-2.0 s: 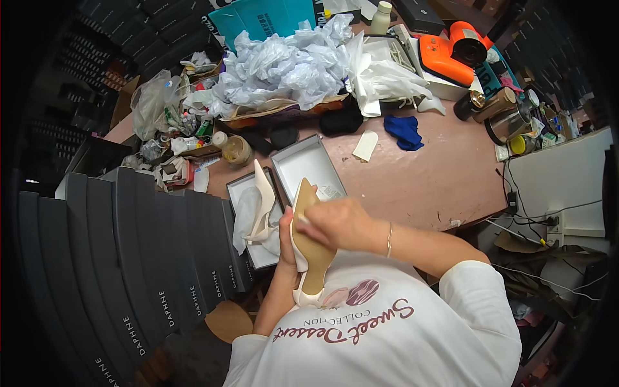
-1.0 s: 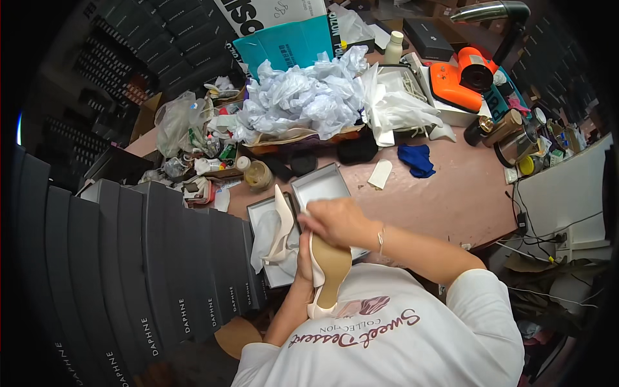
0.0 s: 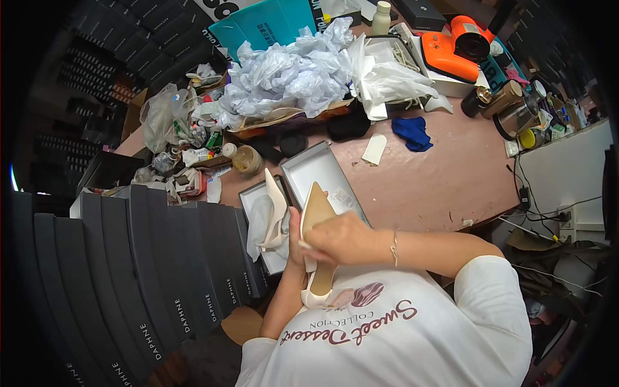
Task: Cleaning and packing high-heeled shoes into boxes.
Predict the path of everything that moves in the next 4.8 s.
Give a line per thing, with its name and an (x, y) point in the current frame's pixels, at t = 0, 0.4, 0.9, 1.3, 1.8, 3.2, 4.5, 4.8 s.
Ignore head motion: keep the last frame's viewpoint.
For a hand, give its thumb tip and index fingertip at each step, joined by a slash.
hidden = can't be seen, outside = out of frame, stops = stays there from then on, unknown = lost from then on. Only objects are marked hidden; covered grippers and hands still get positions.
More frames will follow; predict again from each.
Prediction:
cream high-heeled shoe: (318, 242) (327, 245) (317, 242) (297, 229) (310, 237) (346, 177) (350, 196) (349, 195)
cream high-heeled shoe: (275, 210) (275, 210) (275, 210) (275, 210) (275, 210) (276, 198) (310, 216) (308, 215)
yellow-stained cleaning cloth: (305, 246) (319, 197) (291, 248) (358, 184) (379, 208) (380, 152) stops
left hand: (286, 205)/(323, 194) (297, 208)/(332, 196) (290, 204)/(328, 202) (258, 201)/(291, 185) (271, 216)/(320, 191) (284, 222)/(277, 217) (324, 255)/(327, 234) (324, 252)/(328, 231)
right hand: (303, 235)/(322, 228) (316, 207)/(336, 201) (295, 235)/(310, 223) (349, 166)/(349, 179) (371, 200)/(374, 208) (350, 216)/(341, 207) (349, 238)/(340, 224) (347, 237)/(339, 223)

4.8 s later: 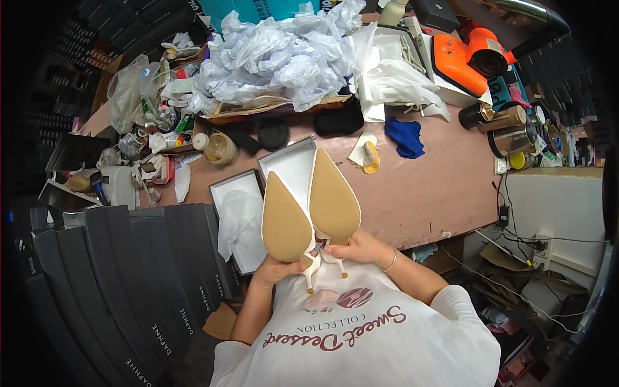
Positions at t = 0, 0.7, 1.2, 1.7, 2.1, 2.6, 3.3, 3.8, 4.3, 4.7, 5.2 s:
cream high-heeled shoe: (334, 206) (311, 198) (281, 235) (303, 242) (305, 249) (293, 256) (288, 265) (295, 260) (291, 260) (320, 250) (301, 261)
cream high-heeled shoe: (287, 224) (254, 210) (243, 214) stops
yellow-stained cleaning cloth: (369, 156) (369, 156) (370, 153) (353, 181) (336, 199) (282, 257) (204, 141) (306, 114) (212, 123) (284, 211) (281, 226)
clear plastic bottle with white cap: (215, 148) (215, 148) (215, 148) (215, 148) (215, 148) (215, 148) (212, 151) (260, 116) (214, 149) stops
left hand: (305, 269)/(309, 244) (264, 243)/(247, 220) (268, 194)/(291, 187) (291, 198)/(318, 197) (280, 213)/(309, 199) (259, 225)/(287, 205) (240, 244)/(262, 226) (249, 238)/(272, 220) (241, 242)/(263, 222) (289, 218)/(308, 205) (279, 218)/(303, 205)
right hand: (329, 252)/(320, 235) (314, 245)/(308, 234) (359, 166)/(371, 157) (364, 173)/(345, 166) (338, 202)/(332, 198) (294, 260)/(293, 252) (218, 149)/(201, 138) (297, 103)/(304, 95) (218, 128)/(216, 120) (290, 221)/(300, 213) (285, 258)/(301, 250)

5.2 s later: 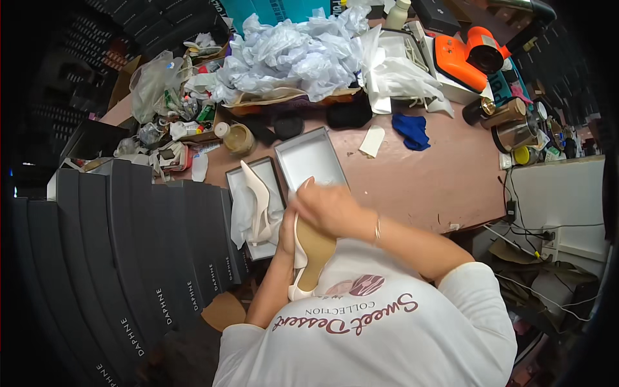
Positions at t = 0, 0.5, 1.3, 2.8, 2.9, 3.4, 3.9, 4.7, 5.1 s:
cream high-heeled shoe: (311, 247) (304, 244) (306, 242) (329, 187) stops
cream high-heeled shoe: (258, 201) (258, 201) (258, 201) (264, 210) (275, 213) (311, 227) (282, 184) (390, 177) (395, 211)
yellow-stained cleaning cloth: (293, 196) (297, 214) (304, 243) (335, 179) (341, 172) (336, 171) (375, 157) stops
white translucent shoe bag: (243, 216) (243, 216) (243, 216) (252, 220) (285, 240) (282, 225) (313, 248) (325, 235) (301, 223)
left hand: (291, 196)/(314, 186) (283, 200)/(306, 188) (294, 203)/(318, 190) (265, 231)/(268, 222) (267, 247)/(274, 231) (298, 269)/(302, 235) (298, 220)/(288, 195) (326, 214)/(308, 166) (282, 226)/(287, 219)
right hand: (295, 232)/(311, 225) (284, 247)/(296, 236) (317, 256)/(330, 247) (326, 179)/(332, 186) (334, 168)/(336, 177) (332, 171)/(344, 169) (298, 222)/(306, 168) (387, 181)/(383, 161) (399, 218)/(399, 204)

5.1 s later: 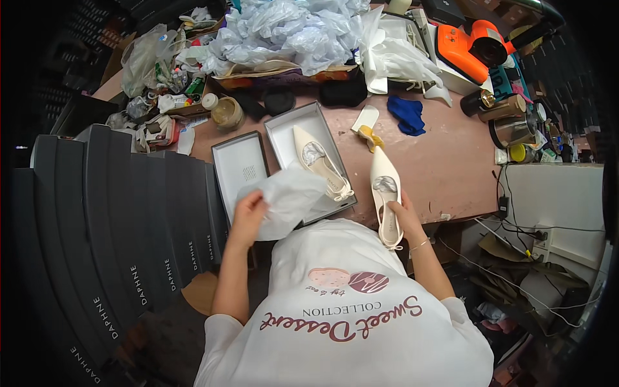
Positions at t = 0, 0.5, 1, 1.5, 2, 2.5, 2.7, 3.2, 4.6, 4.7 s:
cream high-heeled shoe: (319, 164) (319, 164) (302, 172) (361, 170) (345, 160) (351, 188) (349, 251) (333, 276) (282, 129) (313, 141)
white translucent shoe bag: (287, 200) (235, 172) (236, 177) (240, 179) (237, 175) (279, 202) (279, 212) (315, 337) (283, 157) (302, 135)
white translucent shoe bag: (313, 191) (313, 191) (313, 191) (313, 191) (313, 191) (313, 191) (313, 191) (313, 191) (323, 206) (323, 207)
left hand: (267, 202)/(272, 195) (262, 184)/(252, 169) (298, 155)/(282, 128) (278, 206)/(263, 190) (245, 186)/(243, 178) (253, 217)/(249, 215) (255, 224)/(252, 216) (338, 335)/(343, 335) (280, 182)/(256, 159) (307, 191)/(273, 164)
right hand: (390, 203)/(390, 189) (340, 202)/(338, 181) (322, 231)/(321, 211) (409, 178)/(383, 167) (409, 170)/(374, 162) (418, 191)/(384, 188) (412, 247)/(374, 246) (352, 310)/(333, 286) (336, 233)/(336, 204) (379, 205)/(368, 187)

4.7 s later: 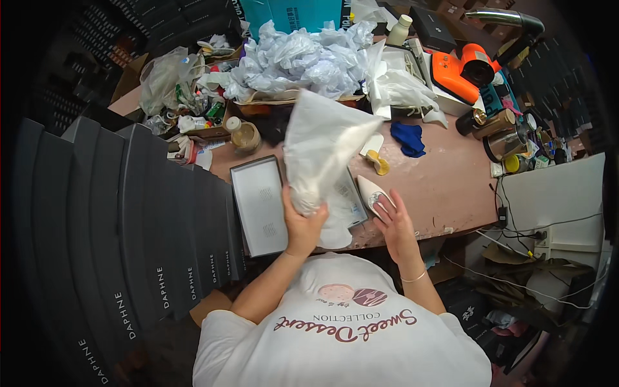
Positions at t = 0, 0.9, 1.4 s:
cream high-heeled shoe: (329, 163) (309, 195) hidden
white translucent shoe bag: (322, 155) (317, 196) hidden
white translucent shoe bag: (337, 224) (267, 168) (305, 183)
left hand: (325, 206)/(293, 182) (264, 159)/(269, 155) (269, 182)/(268, 169)
right hand: (389, 216)/(378, 202) (322, 215)/(324, 198) (349, 184)/(350, 183)

